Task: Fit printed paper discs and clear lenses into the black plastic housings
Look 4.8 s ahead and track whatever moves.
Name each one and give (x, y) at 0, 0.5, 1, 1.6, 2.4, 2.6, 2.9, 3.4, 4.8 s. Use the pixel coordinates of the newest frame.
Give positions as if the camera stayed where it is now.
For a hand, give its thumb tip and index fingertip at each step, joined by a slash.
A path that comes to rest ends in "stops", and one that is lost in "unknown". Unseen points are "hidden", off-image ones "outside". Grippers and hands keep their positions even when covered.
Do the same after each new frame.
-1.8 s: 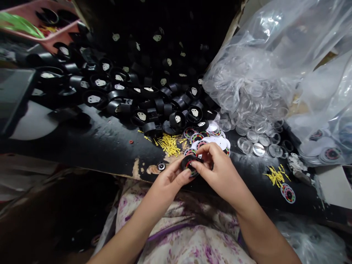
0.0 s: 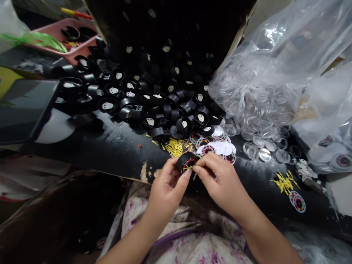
black plastic housing: (187, 163) (190, 162) (192, 164) (205, 168) (193, 180) (106, 204) hidden hidden hidden
printed paper disc: (189, 165) (191, 163) (195, 168) (206, 168) (193, 181) hidden hidden hidden hidden
yellow plastic pointer: (190, 168) (191, 164) (198, 166) (206, 168) hidden hidden hidden hidden hidden
clear plastic lens: hidden hidden hidden (244, 159) (193, 181) hidden hidden hidden hidden
black plastic housing: hidden hidden hidden hidden hidden hidden (151, 138) (175, 171) (191, 165)
left hand: (191, 168)/(190, 161) (193, 169)/(193, 154) (198, 170)/(195, 157) (200, 165)/(206, 160) (196, 184)/(198, 172) (122, 196)/(119, 178) (155, 139)/(154, 128) (164, 165)/(179, 162) (186, 166)/(191, 156)
right hand: (195, 167)/(197, 176) (198, 167)/(195, 168) (203, 168)/(203, 172) (245, 159)/(239, 148) (193, 160)/(199, 174) (192, 163)/(191, 168) (184, 176)/(185, 183) (184, 176)/(174, 163) (203, 160)/(199, 159)

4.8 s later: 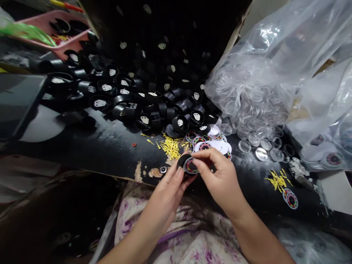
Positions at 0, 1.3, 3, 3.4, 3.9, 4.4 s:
black plastic housing: (186, 164) (152, 170) (163, 158) (149, 165) (156, 166) (164, 163)
printed paper disc: (191, 166) (153, 169) (164, 158) (150, 165) (157, 166) (165, 162)
yellow plastic pointer: hidden hidden hidden hidden (176, 157) (276, 180)
left hand: (180, 165)/(186, 155) (153, 169)/(157, 159) (162, 159)/(165, 155) (150, 164)/(154, 157) (155, 167)/(157, 160) (163, 162)/(166, 157)
right hand: (198, 159)/(194, 158) (186, 157)/(186, 161) (267, 175)/(267, 178) (189, 160)/(186, 160) (180, 154)/(182, 155) (254, 169)/(249, 170)

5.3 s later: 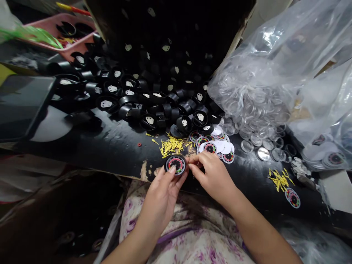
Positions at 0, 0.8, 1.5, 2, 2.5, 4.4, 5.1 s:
black plastic housing: (175, 165) (188, 164) (187, 171) (190, 166) hidden hidden hidden
printed paper disc: (175, 165) (189, 166) (191, 168) (192, 169) hidden hidden hidden
yellow plastic pointer: (189, 164) (189, 168) (191, 169) (192, 170) hidden hidden hidden
black plastic housing: hidden hidden hidden hidden hidden (218, 124) (187, 172)
left hand: (174, 165)/(179, 161) (189, 167)/(189, 155) (190, 175)/(189, 165) (190, 174)/(189, 160) unknown
right hand: (190, 165)/(190, 164) (194, 169)/(195, 174) (195, 175)/(200, 185) (199, 170)/(195, 172) (232, 153)/(231, 155) (223, 121)/(227, 115) (211, 150)/(213, 145)

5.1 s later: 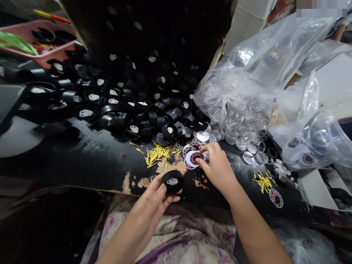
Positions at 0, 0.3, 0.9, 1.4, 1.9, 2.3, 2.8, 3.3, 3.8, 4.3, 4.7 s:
black plastic housing: (172, 182) (169, 178) (175, 174) (177, 180) (137, 181) (147, 173) (159, 170) (167, 175) (167, 174) (173, 173) (177, 172)
printed paper disc: (197, 158) (192, 165) (180, 174) (178, 181) (137, 181) (148, 173) (160, 170) (169, 177) (168, 175) (174, 174) (178, 173)
yellow plastic pointer: hidden hidden hidden hidden (162, 164) (166, 173) (163, 177) (169, 180) (167, 176) (180, 175) (178, 173)
left hand: (165, 182)/(172, 173) (156, 168)/(172, 166) (170, 172)/(176, 163) (178, 183)/(180, 170) (137, 179)/(142, 170) (149, 172)/(157, 166) (158, 171)/(157, 160) (170, 179)/(171, 169) (170, 179)/(172, 165) unknown
right hand: (198, 158)/(200, 153) (193, 166)/(191, 155) (183, 169)/(185, 170) (182, 176)/(187, 173) (168, 164)/(168, 166) (167, 174)/(168, 174) (171, 177)/(171, 180) (175, 179)/(177, 187) (176, 179)/(173, 180) (190, 167)/(188, 170) (238, 135)/(234, 130)

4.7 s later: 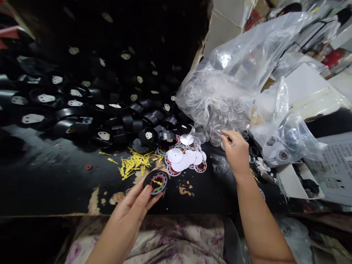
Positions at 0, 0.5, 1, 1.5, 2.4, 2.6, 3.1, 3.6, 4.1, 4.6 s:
printed paper disc: (157, 183) (159, 190) hidden hidden hidden hidden hidden hidden hidden hidden
clear plastic lens: (226, 143) (159, 190) hidden hidden hidden hidden hidden hidden hidden hidden
black plastic housing: hidden hidden hidden (155, 178) (135, 180) (140, 179) (151, 184) (120, 199) (125, 181) (142, 180)
printed paper disc: hidden hidden hidden hidden (156, 178) (158, 182) (153, 188) (120, 199) (123, 181) (143, 182)
yellow plastic pointer: hidden hidden hidden hidden hidden hidden hidden hidden (143, 176) (139, 187)
left hand: (150, 182)/(155, 171) (159, 187)/(162, 173) unknown
right hand: (221, 137)/(217, 132) (161, 177)/(160, 179) (157, 156)/(159, 153) (163, 177)/(155, 167) (157, 184)/(155, 177) (161, 177)/(157, 174) (155, 179)/(160, 177) (155, 164)/(152, 165) (145, 176)/(145, 176) (148, 185)/(150, 189)

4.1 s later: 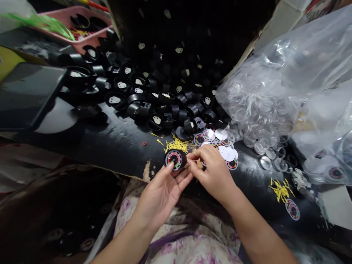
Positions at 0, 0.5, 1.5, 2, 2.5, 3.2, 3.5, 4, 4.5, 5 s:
black plastic housing: (175, 160) (188, 163) (192, 166) (198, 166) (202, 167) (204, 181) (183, 176) hidden hidden hidden
printed paper disc: (174, 160) (189, 164) (195, 168) (199, 167) (203, 167) (205, 183) (183, 177) hidden hidden hidden
yellow plastic pointer: (188, 159) (188, 168) (196, 169) (199, 166) (203, 167) hidden hidden hidden hidden hidden
clear plastic lens: hidden hidden hidden hidden (237, 152) (205, 183) (183, 177) hidden hidden hidden
black plastic housing: hidden hidden hidden hidden hidden hidden hidden (192, 126) (191, 179) (185, 170)
left hand: (175, 161)/(181, 157) (187, 165)/(187, 155) (191, 172)/(189, 158) (197, 168)/(195, 157) (199, 165)/(201, 158) (207, 182)/(208, 166) (186, 177)/(186, 165) unknown
right hand: (190, 160)/(189, 160) (195, 168)/(196, 172) (199, 169)/(196, 170) (246, 146)/(243, 143) (245, 150)/(243, 144) (211, 158)/(210, 173) (185, 152)/(184, 168) (201, 133)/(190, 115) (195, 190)/(187, 165) (213, 159)/(209, 153)

